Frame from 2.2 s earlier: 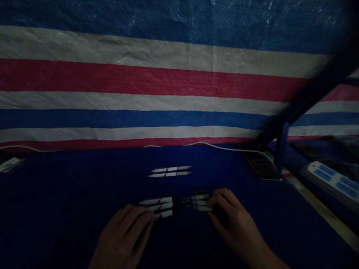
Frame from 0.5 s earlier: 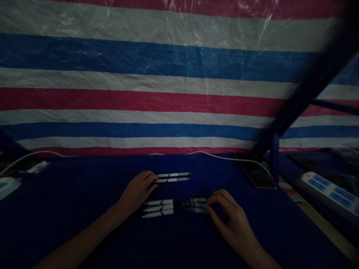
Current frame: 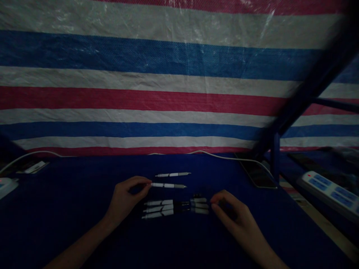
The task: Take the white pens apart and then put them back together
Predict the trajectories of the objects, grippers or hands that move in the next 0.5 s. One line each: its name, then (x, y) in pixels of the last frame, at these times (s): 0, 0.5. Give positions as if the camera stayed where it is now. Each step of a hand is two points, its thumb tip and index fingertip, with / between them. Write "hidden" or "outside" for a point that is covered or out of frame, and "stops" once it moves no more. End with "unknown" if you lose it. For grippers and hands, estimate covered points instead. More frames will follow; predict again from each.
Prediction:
white pen barrel: (163, 185) (173, 235)
gray pen grip section: (179, 186) (205, 241)
left hand: (151, 185)/(151, 183) (151, 230)/(154, 230)
right hand: (213, 202)/(211, 206) (205, 245)/(208, 261)

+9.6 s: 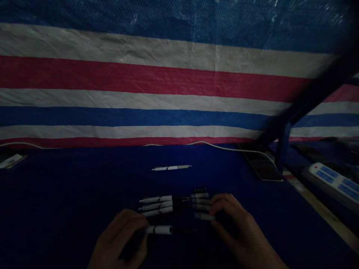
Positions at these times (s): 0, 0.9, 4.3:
white pen barrel: (159, 230) (162, 219) (159, 221)
white pen barrel: (165, 168) (165, 168) (162, 262)
gray pen grip section: (183, 167) (183, 167) (196, 259)
left hand: (143, 230)/(150, 227) (145, 227)/(156, 215) unknown
right hand: (217, 219)/(211, 216) (211, 205)/(207, 203) (213, 252)/outside

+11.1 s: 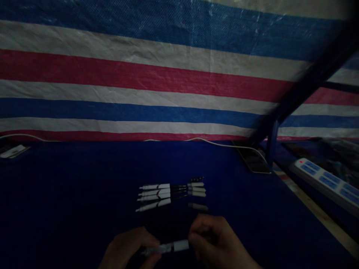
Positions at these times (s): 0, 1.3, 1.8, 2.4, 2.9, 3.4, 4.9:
white pen barrel: (168, 247) (172, 238) (168, 232) (164, 226) (159, 212) stops
gray pen grip section: (194, 243) (207, 217) (216, 203) (201, 199) stops
right hand: (188, 237)/(190, 243) (200, 222)/(197, 218) (210, 206)/(209, 203) (204, 202)/(199, 199) (207, 207)/(199, 208) (209, 203)/(202, 202) (213, 195)/(209, 195)

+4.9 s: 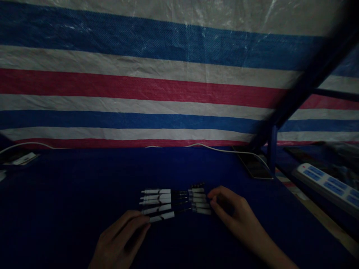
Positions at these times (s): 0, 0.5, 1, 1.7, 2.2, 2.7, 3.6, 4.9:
gray pen grip section: (202, 211) (202, 211) (202, 211) (201, 210) (202, 210) (202, 211) (201, 212) (194, 230)
white pen barrel: (162, 217) (159, 218) (159, 218) (159, 217) (161, 217) (157, 218) (155, 217) (166, 235)
left hand: (144, 225)/(151, 221) (127, 213)/(128, 207) (136, 219)/(140, 209) (143, 223)/(149, 216) (145, 224)/(152, 216) (144, 224)/(148, 220) (138, 223)/(141, 217) (151, 238)/(153, 242)
right hand: (213, 200)/(209, 200) (209, 210)/(213, 218) (212, 207)/(215, 215) (212, 209)/(212, 215) (214, 213)/(211, 212) (215, 212)/(211, 214) (212, 213)/(211, 215) (204, 222)/(199, 236)

